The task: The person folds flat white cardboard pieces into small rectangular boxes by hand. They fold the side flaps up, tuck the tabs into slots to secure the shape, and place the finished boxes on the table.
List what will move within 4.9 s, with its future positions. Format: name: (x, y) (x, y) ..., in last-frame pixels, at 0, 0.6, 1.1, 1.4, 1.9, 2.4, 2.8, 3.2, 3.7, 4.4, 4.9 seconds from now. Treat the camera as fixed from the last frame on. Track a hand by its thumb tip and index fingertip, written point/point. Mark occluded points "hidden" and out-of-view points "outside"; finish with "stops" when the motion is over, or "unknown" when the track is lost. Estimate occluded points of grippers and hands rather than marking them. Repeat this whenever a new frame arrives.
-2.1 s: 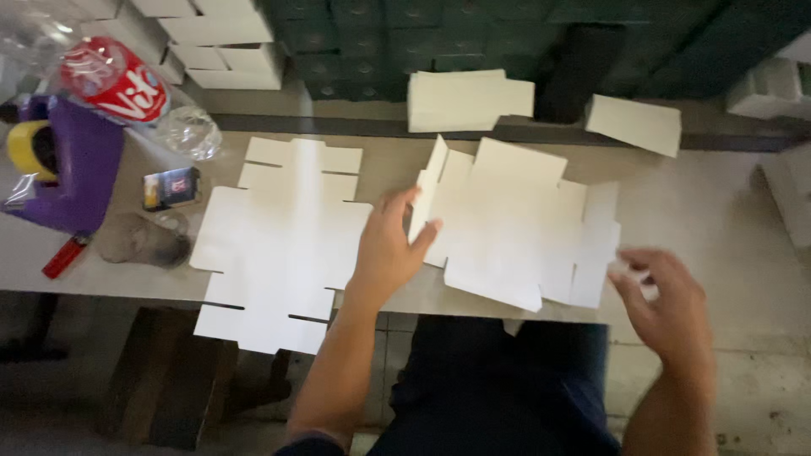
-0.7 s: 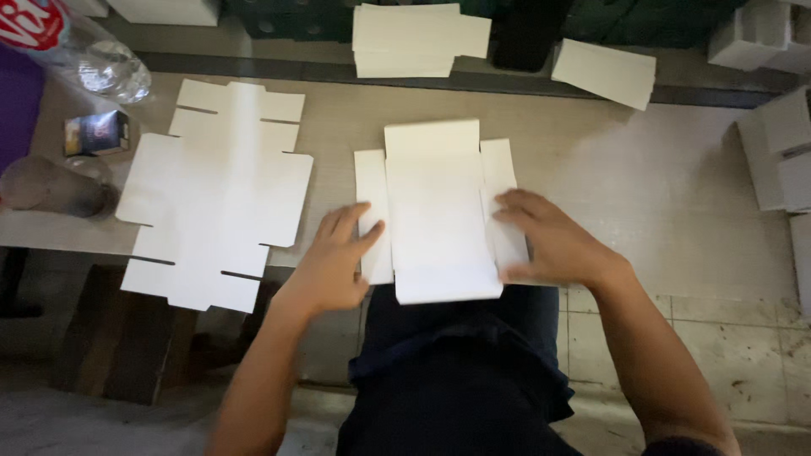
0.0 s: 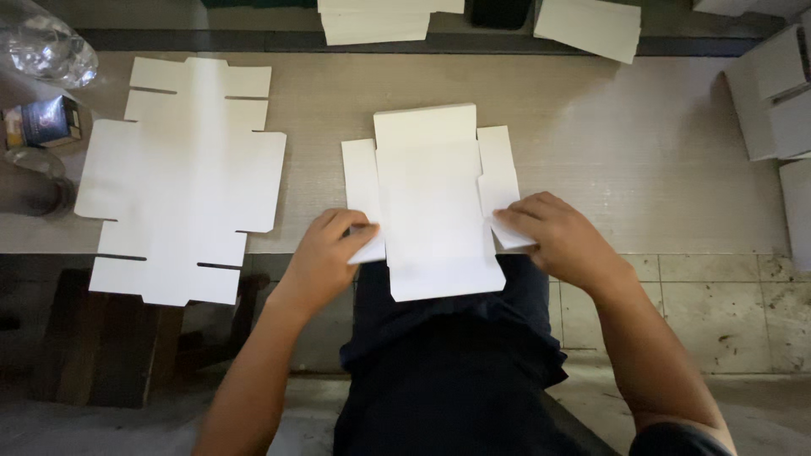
white cardboard box blank (folds into a tray): (433, 203) (434, 197) (435, 197) (436, 187) (433, 190) (406, 191) (452, 155) (432, 163) (426, 177) (431, 197) (430, 192)
left hand: (365, 244)/(377, 231) (363, 216)/(332, 166) (365, 217)/(334, 181) (359, 226)/(347, 202) (330, 225)/(337, 197) (472, 228)/(472, 209) (442, 204)/(446, 211) (443, 215)/(441, 213) (457, 238)/(455, 240) (340, 159)/(350, 162) (324, 211)/(365, 202)
right hand: (521, 238)/(497, 217) (511, 207)/(512, 170) (509, 207)/(521, 155) (526, 210)/(533, 172) (521, 226)/(514, 209) (477, 269)/(474, 256) (482, 209)/(478, 203) (478, 216)/(475, 214) (488, 243)/(476, 236) (474, 279)/(470, 254) (497, 236)/(491, 211)

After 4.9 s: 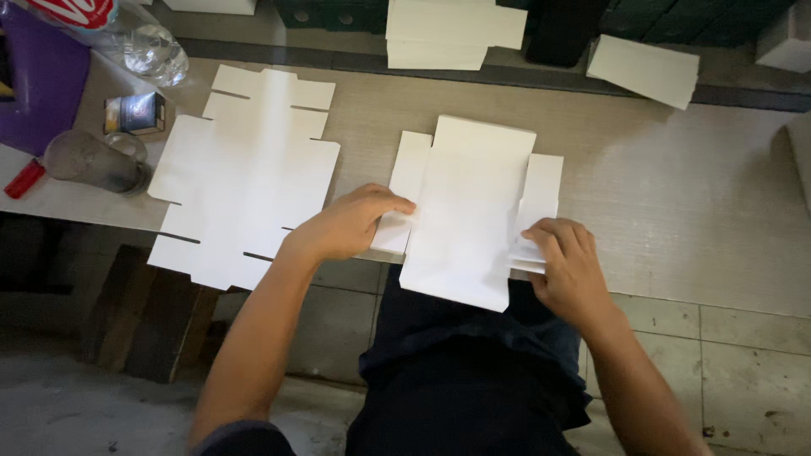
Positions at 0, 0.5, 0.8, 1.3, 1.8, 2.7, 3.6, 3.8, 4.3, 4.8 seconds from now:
white cardboard box blank (folds into a tray): (469, 210) (466, 205) (474, 196) (490, 202) (487, 211) (491, 201) (457, 168) (456, 168) (457, 181) (464, 183)
left hand: (368, 216)/(407, 212) (391, 228)/(406, 222) (426, 218)/(435, 212) (457, 243)/(454, 237) (450, 261)/(455, 244) (431, 236)/(422, 197) (420, 233)/(426, 193) (420, 222)/(423, 219) (436, 243)/(444, 234) (449, 239)/(455, 242)
right hand: (530, 261)/(527, 236) (526, 238)/(507, 221) (508, 233)/(494, 237) (490, 261)/(484, 253) (468, 298)/(467, 245) (469, 232)/(473, 220) (446, 233)/(448, 230) (443, 237)/(447, 231) (471, 253)/(476, 241) (480, 256)/(481, 249)

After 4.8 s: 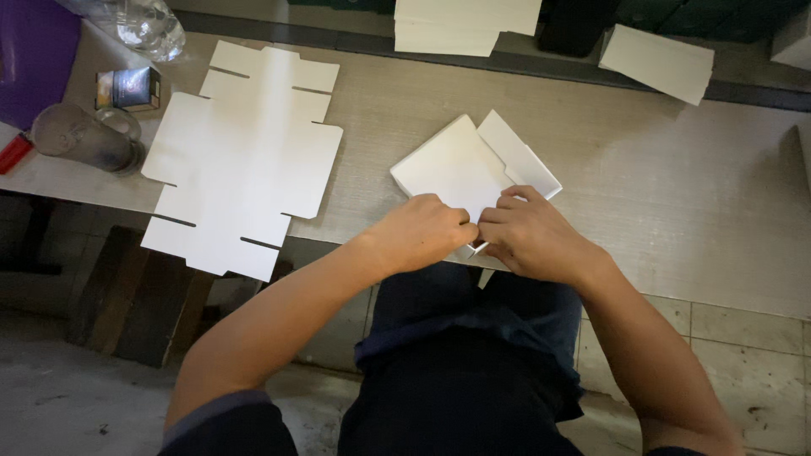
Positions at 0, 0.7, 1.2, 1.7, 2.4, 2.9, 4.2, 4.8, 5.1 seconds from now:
white cardboard box blank (folds into a tray): (473, 175) (474, 176) (473, 175) (472, 164) (484, 171) (487, 173) (483, 203) (475, 197) (475, 202)
left hand: (455, 232)/(461, 235) (458, 230)/(467, 237) (453, 243)/(467, 248) (433, 222)/(427, 218) (460, 235)/(460, 235) (459, 236)/(452, 231) (434, 224)/(425, 217) (447, 205)/(453, 198) (448, 212)/(452, 209)
right hand: (485, 250)/(487, 242) (494, 254)/(502, 242) (484, 253)/(494, 224) (521, 224)/(530, 215) (485, 239)/(490, 240) (489, 250)/(487, 245) (545, 203)/(525, 176) (500, 196)/(501, 189) (501, 204)/(494, 200)

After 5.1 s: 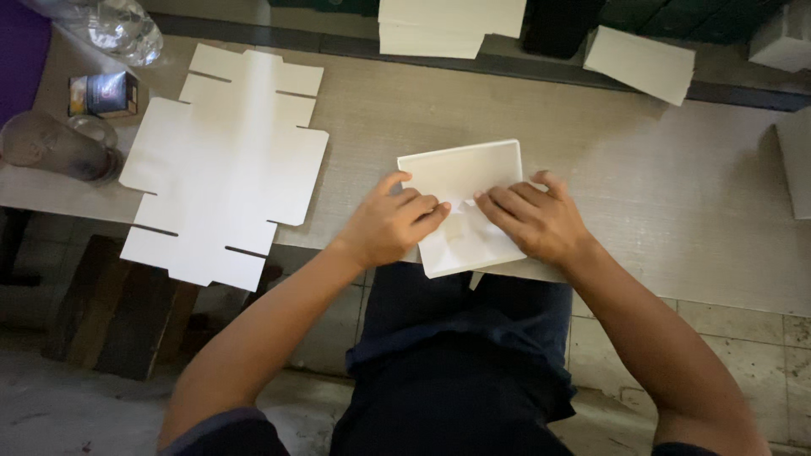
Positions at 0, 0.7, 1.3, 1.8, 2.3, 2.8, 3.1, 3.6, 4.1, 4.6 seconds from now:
white cardboard box blank (folds into a tray): (464, 205) (467, 197) (471, 197) (470, 191) (469, 194) (462, 172) (455, 169) (452, 168) (459, 160) (467, 171)
left hand: (437, 216)/(441, 213) (444, 231)/(443, 222) (430, 246)/(406, 174) (430, 215)/(412, 177) (428, 224)/(411, 174) (419, 197)/(386, 159) (423, 214)/(422, 214) (424, 212)/(421, 213) (425, 208)/(431, 210) (445, 229)/(457, 219)
right hand: (490, 207)/(483, 203) (459, 253)/(458, 216) (461, 234)/(476, 227) (454, 233)/(448, 224) (437, 250)/(439, 216) (436, 222)/(433, 215) (448, 212)/(447, 206) (464, 197)/(457, 199) (456, 213)/(452, 213) (470, 224)/(471, 204)

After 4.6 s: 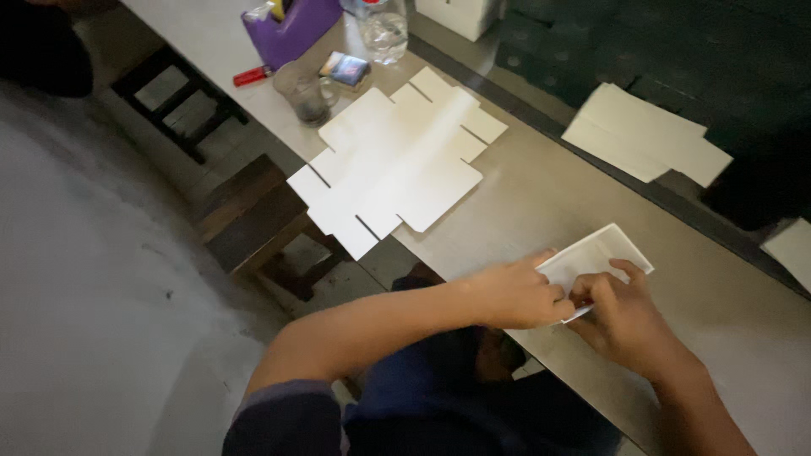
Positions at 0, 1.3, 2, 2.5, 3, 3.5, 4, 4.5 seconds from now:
white cardboard box blank (folds into a tray): (593, 270) (569, 254) (557, 264) (559, 259) (564, 259) (563, 244) (572, 246) (576, 251)
left hand: (542, 306)/(559, 305) (525, 273)/(534, 262) (538, 306)/(542, 295) (538, 301)/(542, 290) (543, 300)/(543, 286) (535, 283)/(543, 202) (534, 268)/(536, 199) (535, 278)/(533, 197)
right hand: (567, 317)/(579, 300) (584, 299)/(586, 295) (562, 329)/(569, 324) (550, 329)/(562, 318) (545, 332)/(563, 316) (590, 285)/(591, 273) (655, 179)/(690, 129) (698, 152)/(700, 143)

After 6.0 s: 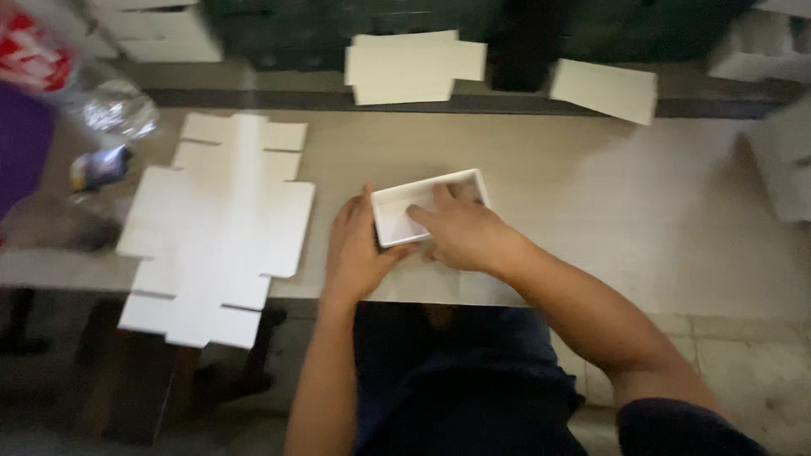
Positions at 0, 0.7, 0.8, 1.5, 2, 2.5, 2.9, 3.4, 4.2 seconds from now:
white cardboard box blank (folds into a tray): (431, 206) (600, 243) (685, 250) outside (753, 194) (697, 181) (697, 181) hidden hidden
left hand: (414, 249)/(370, 185) (421, 264)/(409, 209) (419, 266)/(406, 210) (417, 264)/(406, 213) (375, 286)/(347, 238) (339, 312)/(307, 270) (403, 288)/(394, 256) (348, 317)/(338, 300) (286, 249)/(278, 233)
right hand: (431, 255)/(412, 211) (619, 291)/(629, 284) (689, 303)/(701, 301) outside (744, 184)/(783, 177) (699, 209)/(763, 186) outside (557, 248)/(566, 226) (436, 202)/(427, 184)

